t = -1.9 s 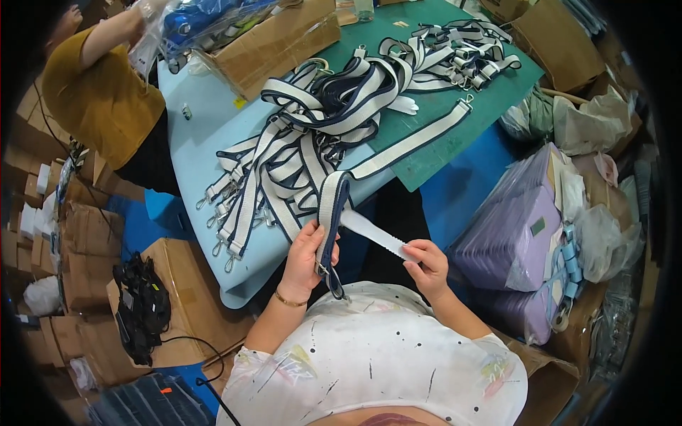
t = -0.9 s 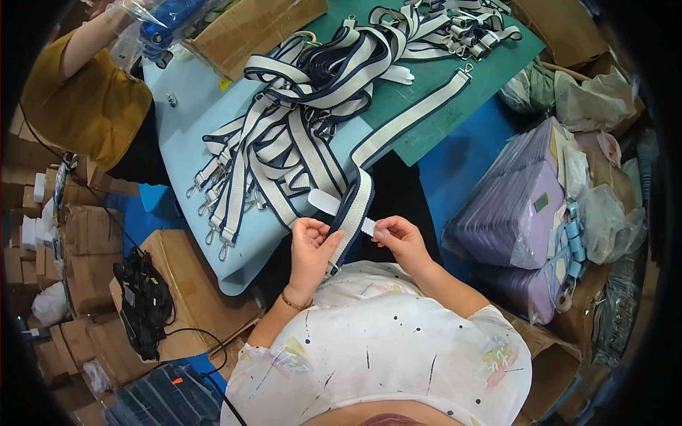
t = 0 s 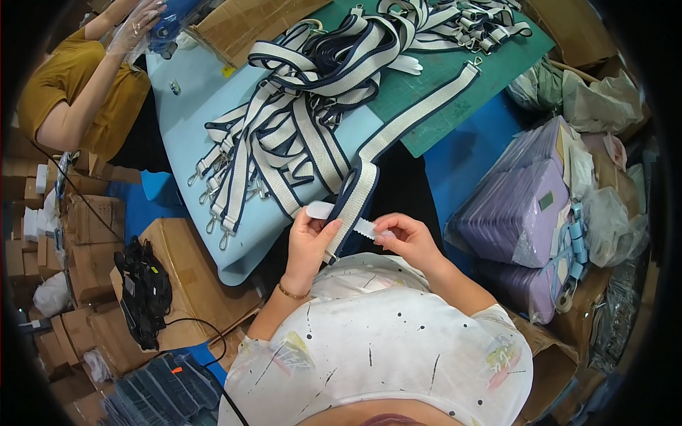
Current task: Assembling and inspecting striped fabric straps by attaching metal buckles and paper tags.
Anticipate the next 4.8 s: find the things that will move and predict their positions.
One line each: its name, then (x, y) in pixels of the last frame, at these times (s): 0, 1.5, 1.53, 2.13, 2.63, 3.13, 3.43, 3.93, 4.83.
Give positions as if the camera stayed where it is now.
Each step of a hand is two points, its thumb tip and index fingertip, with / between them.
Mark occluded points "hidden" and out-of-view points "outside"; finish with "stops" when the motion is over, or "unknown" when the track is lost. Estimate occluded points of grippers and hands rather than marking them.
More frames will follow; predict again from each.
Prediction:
white and navy striped strap: (357, 192) (372, 181) (371, 180) (367, 182) (368, 181) (366, 179) (366, 178) (363, 182) (365, 184)
white paper tag strip: (360, 226) (338, 222) (337, 223) (336, 213) (339, 219) (336, 210) (344, 213) (346, 220) (352, 224)
left hand: (339, 221)/(331, 207) (348, 223)/(341, 206) (348, 224)/(340, 206) (350, 224)/(339, 205) (342, 218)/(340, 204) (332, 214)/(335, 198) (334, 221)/(339, 206) (339, 224)/(343, 217) (344, 230)/(353, 222)
right hand: (378, 240)/(376, 232) (339, 231)/(344, 219) (340, 230)/(344, 220) (345, 228)/(343, 212) (346, 226)/(346, 220) (342, 216)/(345, 212) (344, 215)/(343, 216) (351, 224)/(346, 218) (359, 219)/(372, 214)

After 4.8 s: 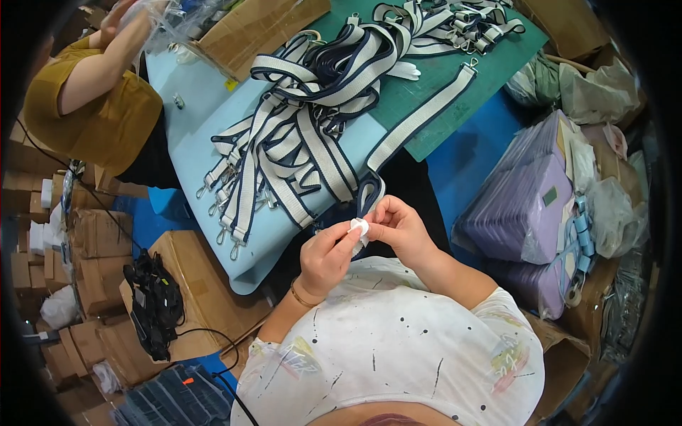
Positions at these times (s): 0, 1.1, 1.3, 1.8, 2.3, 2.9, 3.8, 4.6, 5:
white and navy striped strap: (370, 190) (387, 167) (387, 169) (395, 168) (403, 164) (420, 180) (415, 181) (413, 189) (387, 168)
white paper tag strip: (359, 229) (351, 235) (354, 235) (351, 239) (357, 227) (356, 225) (355, 220) (361, 239) (333, 213)
left hand: (352, 235)/(360, 227) (340, 233)/(341, 226) (339, 236)/(343, 230) (335, 226)/(334, 219) (340, 233)/(344, 216) (338, 232)/(342, 216) (342, 230)/(343, 220) (352, 227)/(354, 215) (352, 226)/(340, 209)
right hand: (366, 225)/(378, 219) (350, 224)/(354, 218) (348, 219)/(351, 219) (355, 225)/(355, 222) (348, 207)/(349, 203) (344, 205)/(348, 200) (337, 203)/(340, 199) (323, 229)/(325, 226) (325, 199)/(329, 196)

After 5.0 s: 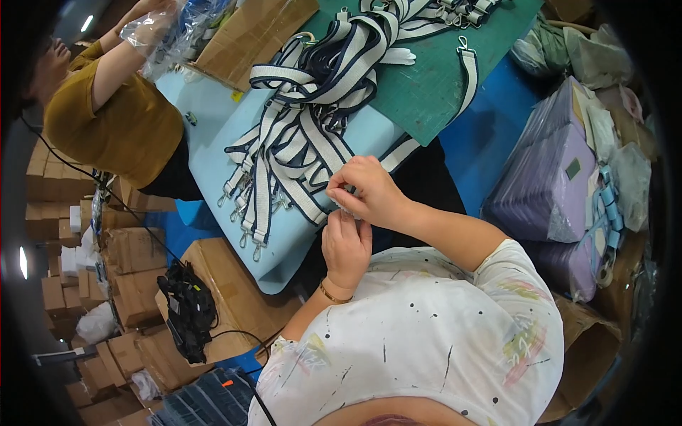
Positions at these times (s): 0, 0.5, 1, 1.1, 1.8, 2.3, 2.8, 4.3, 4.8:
white and navy striped strap: (394, 158) (387, 174) (392, 160) (400, 161) (389, 163) (398, 166) (418, 171) (357, 230) (359, 227)
white paper tag strip: (343, 208) (342, 207) (341, 207) (343, 206) (314, 214) (339, 211) (350, 221) (367, 205) (364, 208)
left hand: (365, 219)/(352, 203) (352, 214)/(350, 197) (342, 213)/(348, 196) (337, 212)/(349, 197) (341, 213)/(338, 202) (357, 216)/(355, 200) (365, 231)/(357, 207) (370, 233)/(361, 213) (374, 230)/(357, 206)
right hand: (333, 195)/(337, 192) (315, 215)/(318, 213) (317, 194)/(318, 191) (318, 192)/(320, 190) (312, 210)/(315, 206) (319, 206)/(322, 201) (337, 210)/(328, 201) (359, 200)/(362, 193) (360, 206)/(360, 194)

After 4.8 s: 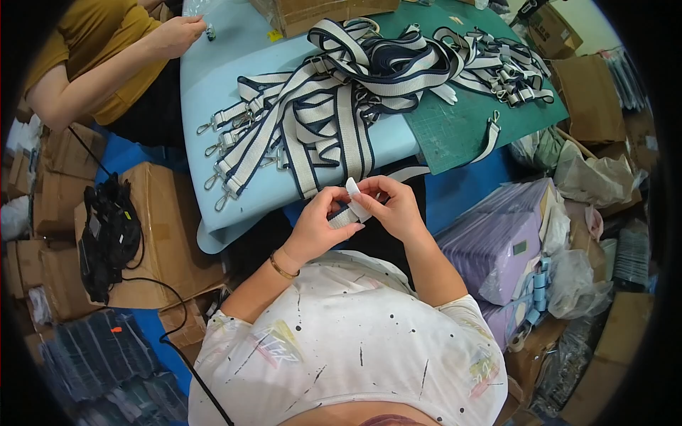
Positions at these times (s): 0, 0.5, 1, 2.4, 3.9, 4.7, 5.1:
white and navy striped strap: (344, 217) (341, 223) (343, 195) (413, 184) (380, 195) (323, 200) (306, 157)
white paper tag strip: (357, 201) (363, 212) (362, 195) (352, 219) (363, 224) (343, 190) (334, 156)
left hand: (358, 226)/(350, 197) (352, 224)/(355, 211) (354, 218)/(356, 204) (366, 240)/(357, 215) (362, 229)/(362, 221) (336, 202)/(319, 187) (344, 176)/(334, 137)
right hand: (356, 198)/(358, 187) (360, 200)/(361, 196) (358, 184)/(358, 181) (360, 227)/(362, 219) (367, 225)/(369, 223) (349, 180)/(350, 171) (344, 144)/(344, 142)

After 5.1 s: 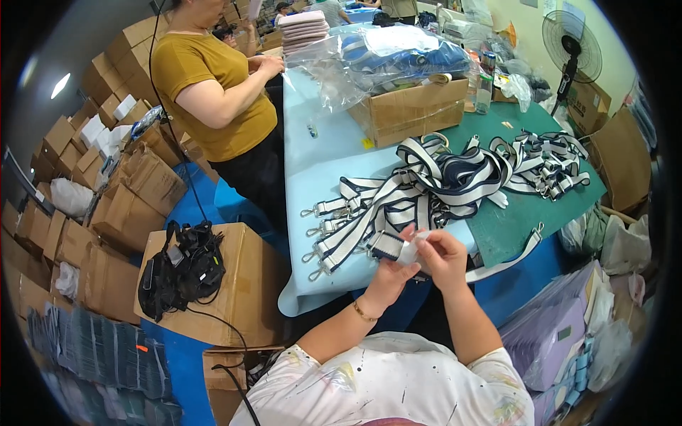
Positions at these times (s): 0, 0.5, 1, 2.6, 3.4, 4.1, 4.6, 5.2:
white and navy striped strap: (390, 248) (390, 250) (387, 253) (388, 278) (412, 289) (571, 291) hidden (541, 143)
white paper tag strip: (411, 249) (410, 248) (407, 249) (409, 284) (431, 287) (587, 291) hidden hidden
left hand: (417, 265)/(412, 235) (416, 256)/(412, 245) (409, 253)/(406, 246) (393, 285)/(397, 256) (431, 296)/(434, 263) (413, 337)/(425, 317) (386, 319)/(386, 309) (386, 321)/(383, 319)
right hand: (420, 240)/(420, 239) (423, 234)/(421, 237) (419, 237)/(417, 241) (410, 296)/(405, 288) (412, 297)/(444, 266) (577, 291)/(581, 279) unknown

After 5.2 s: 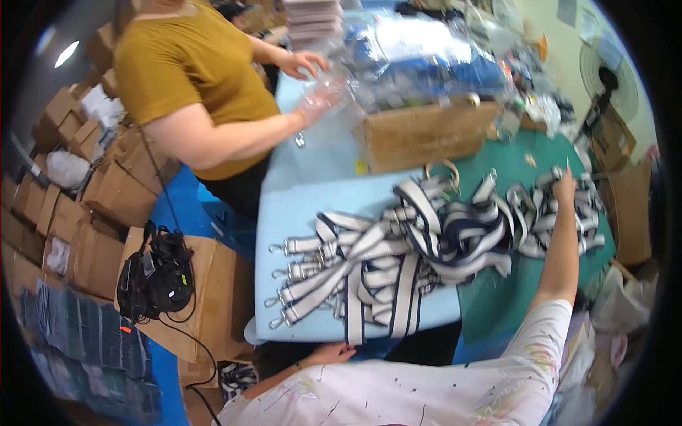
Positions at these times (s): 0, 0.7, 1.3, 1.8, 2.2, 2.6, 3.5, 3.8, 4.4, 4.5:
white and navy striped strap: hidden (398, 222) (348, 293) (354, 347) (409, 379) (377, 418) (368, 416) outside (398, 383) (391, 387)
left hand: (354, 354)/(351, 348) (312, 367)/(310, 357) (312, 375)/(306, 367) (331, 365)/(313, 358) (373, 412)/(380, 400) (351, 411)/(371, 401) (380, 420)/(382, 402) (356, 425)/(368, 396) (367, 386)/(367, 359) (378, 388)/(381, 356)
right hand: (554, 177)/(561, 160) (410, 226)/(413, 223) (363, 292)/(365, 281) (357, 374)/(369, 375) (402, 407)/(403, 393) outside/(395, 413) (378, 404)/(381, 385) outside/(418, 410) (467, 376)/(478, 356) (425, 393)/(440, 362)

